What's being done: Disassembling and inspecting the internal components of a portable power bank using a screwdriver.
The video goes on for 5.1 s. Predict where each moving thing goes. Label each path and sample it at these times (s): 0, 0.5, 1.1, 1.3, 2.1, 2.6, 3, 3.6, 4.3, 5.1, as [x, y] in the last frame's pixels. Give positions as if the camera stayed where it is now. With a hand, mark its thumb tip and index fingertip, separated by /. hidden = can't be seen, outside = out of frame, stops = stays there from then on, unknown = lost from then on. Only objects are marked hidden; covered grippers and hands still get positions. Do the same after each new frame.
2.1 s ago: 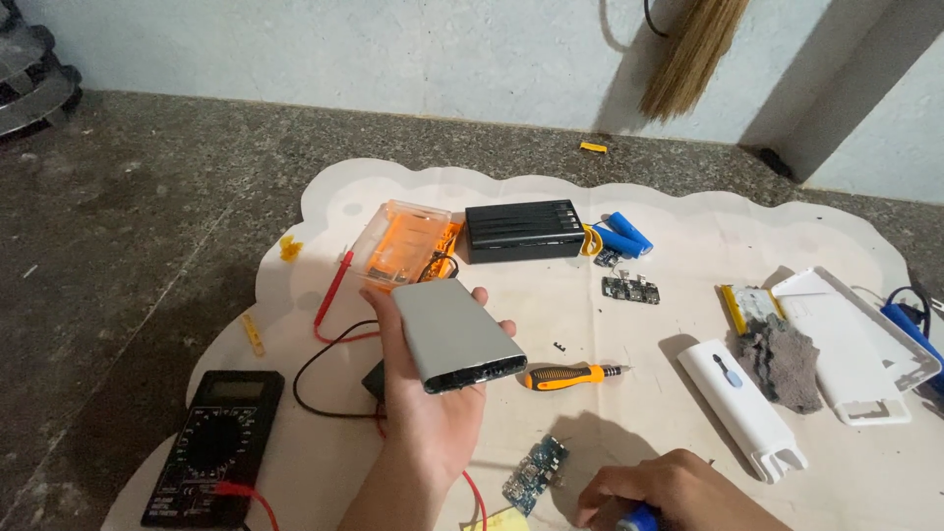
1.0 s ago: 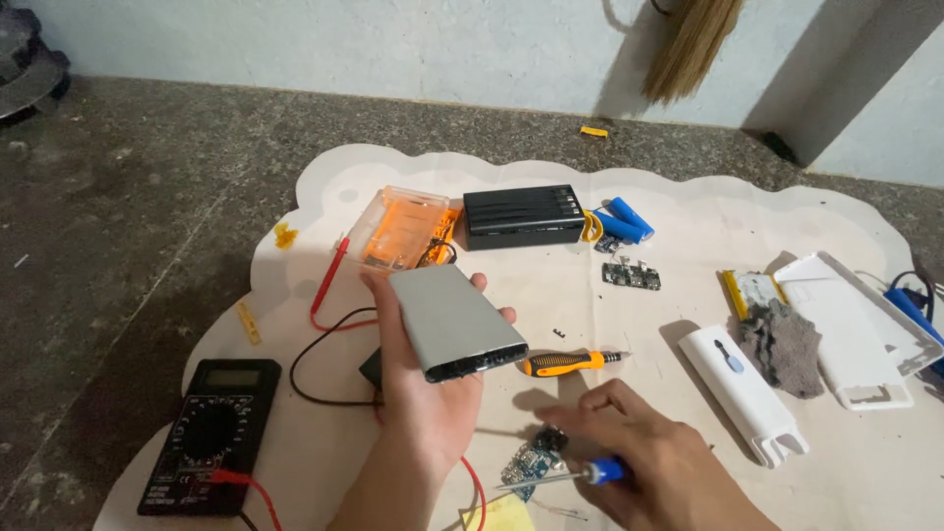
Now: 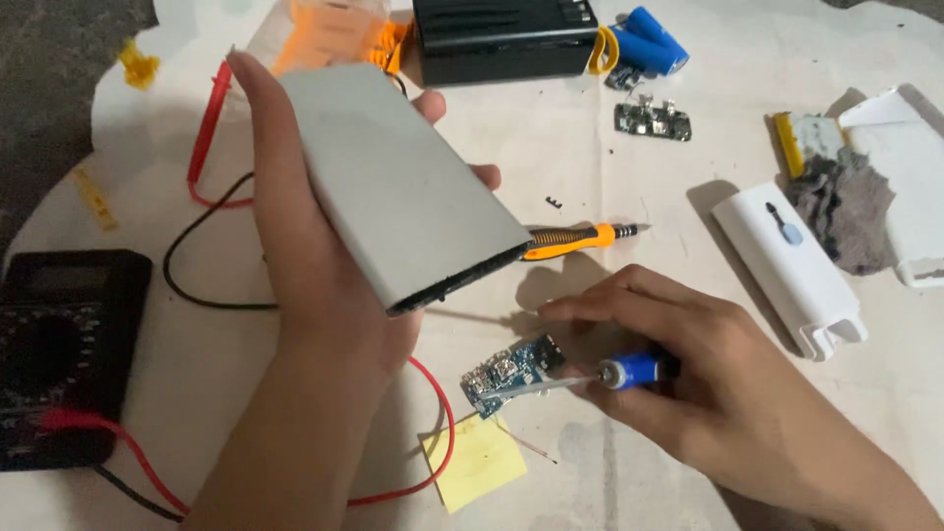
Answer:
silver power bank: [401, 184] [396, 186] [402, 155] [390, 126] [397, 119] [403, 129] [401, 129] [411, 127] [421, 161] [443, 153]
blue-handled screwdriver: [619, 373] [626, 366] [697, 341] [663, 315] [625, 288] [660, 261] [683, 271] [715, 278] [682, 291] [715, 306]
left hand: [216, 63]/[374, 68] [202, 95]/[369, 67] [209, 115]/[367, 72] [185, 97]/[359, 54] [165, 64]/[358, 35] [137, 62]/[346, 45] [125, 66]/[330, 48] outside/[304, 44] outside/[342, 98] outside/[402, 77]
right hand: [594, 398]/[552, 326] [585, 393]/[559, 326] [724, 323]/[706, 288] [674, 322]/[655, 320] [677, 291]/[658, 286] [712, 278]/[703, 268] [759, 288]/[759, 271] [767, 334]/[804, 304] [733, 343]/[749, 309] [759, 370]/[781, 311]

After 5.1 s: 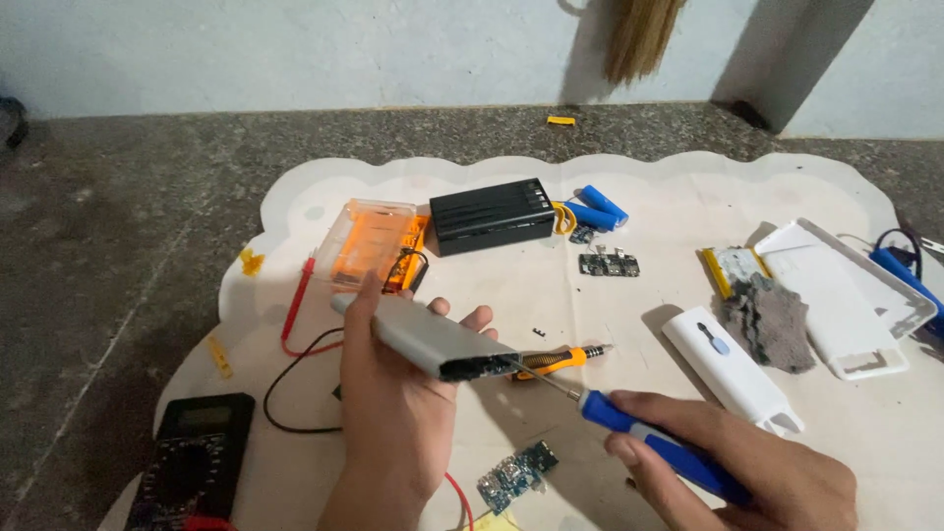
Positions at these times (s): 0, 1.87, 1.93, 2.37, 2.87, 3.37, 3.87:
silver power bank: [429, 335] [400, 344] [399, 346] [400, 344] [395, 345] [417, 326] [427, 327]
blue-handled screwdriver: [597, 409] [545, 447] [545, 447] [549, 444] [555, 440] [562, 435] [574, 425]
left hand: [361, 284]/[408, 298] [295, 299]/[411, 272] [293, 299]/[409, 269] [298, 293]/[411, 269] [289, 308]/[404, 265] [305, 297]/[421, 297] [320, 288]/[412, 296]
right hand: [628, 448]/[634, 408] [534, 473]/[535, 422] unknown

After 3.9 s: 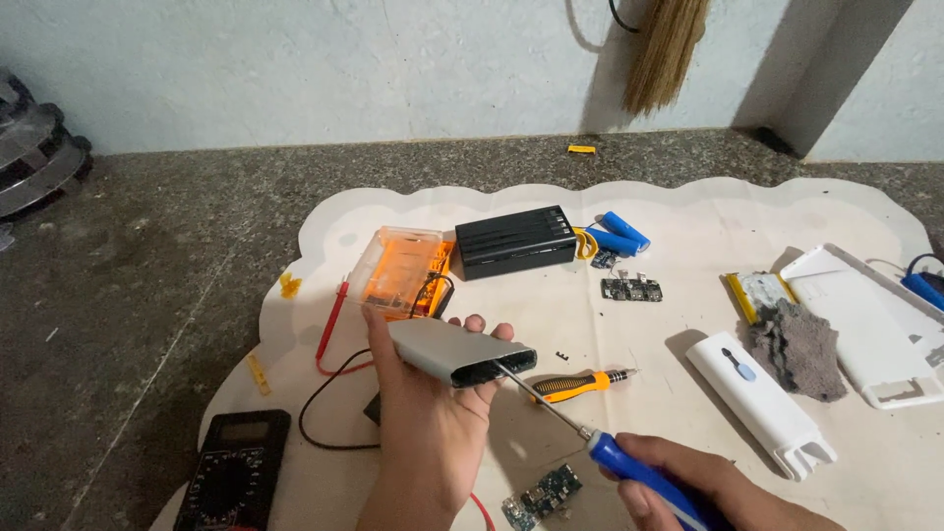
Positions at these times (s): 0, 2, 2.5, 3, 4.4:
silver power bank: [459, 350] [458, 365] [449, 365] stops
blue-handled screwdriver: [603, 448] [558, 497] [560, 497] [563, 493] [555, 501]
left hand: [360, 312]/[443, 319] [385, 310]/[469, 283] [383, 311]/[457, 282] [361, 318]/[466, 281] [352, 320]/[462, 290]
right hand: [640, 478]/[637, 439] [543, 507]/[551, 484] [535, 488]/[548, 481] [543, 497]/[549, 473] [541, 500]/[538, 489]

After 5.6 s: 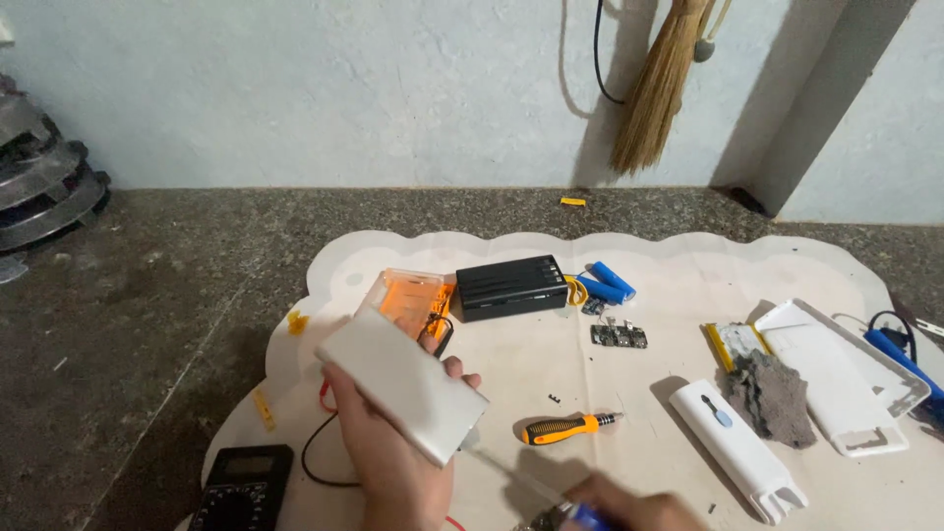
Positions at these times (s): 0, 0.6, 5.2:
silver power bank: [403, 385] [600, 448] [449, 382]
blue-handled screwdriver: [581, 515] [640, 461] hidden
left hand: [328, 365]/[408, 327] [599, 439]/[579, 401] [382, 371]/[464, 331]
right hand: [583, 497]/[581, 481] [616, 426]/[567, 460] unknown

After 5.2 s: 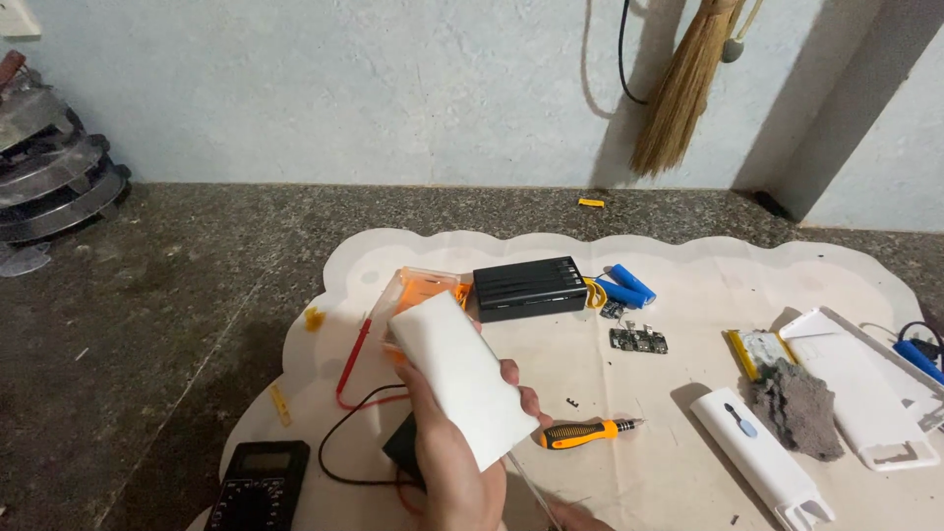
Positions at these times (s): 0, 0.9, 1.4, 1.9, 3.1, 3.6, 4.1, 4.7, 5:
blue-handled screwdriver: hidden hidden [589, 507] [601, 495] [571, 500] [567, 498] [581, 504] [578, 508] [592, 514]
left hand: [395, 366]/[477, 326] [386, 366]/[470, 343] [404, 351]/[461, 361] [402, 351]/[467, 374] [415, 360]/[485, 346] [419, 362]/[485, 342] [420, 363]/[488, 340] [412, 366]/[481, 343] [415, 360]/[487, 329]

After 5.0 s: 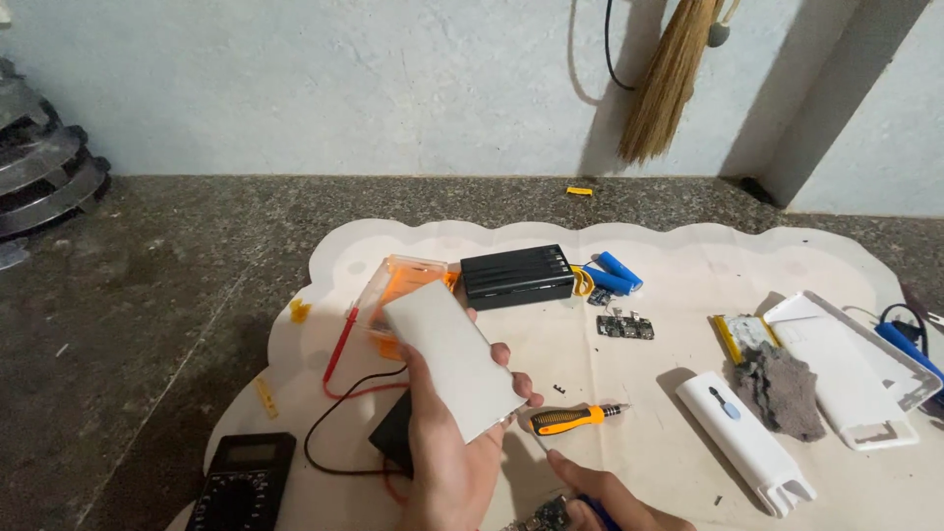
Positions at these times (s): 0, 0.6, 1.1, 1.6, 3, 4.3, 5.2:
silver power bank: [453, 360] [447, 357] [453, 341] [482, 365] [470, 345] [520, 350] [514, 376]
blue-handled screwdriver: [580, 497] [581, 486] [633, 422] [631, 388] stops
left hand: [401, 348]/[474, 316] [394, 347]/[469, 312] [414, 337]/[462, 312] [454, 341]/[486, 362] [418, 329]/[464, 298] [527, 376]/[530, 345] [522, 354]/[534, 354]
right hand: [572, 485]/[562, 459] [572, 487]/[561, 452] [621, 438]/[630, 401] [628, 424]/[640, 390] [603, 449]/[599, 403] [583, 489]/[579, 443] [608, 492]/[619, 480]

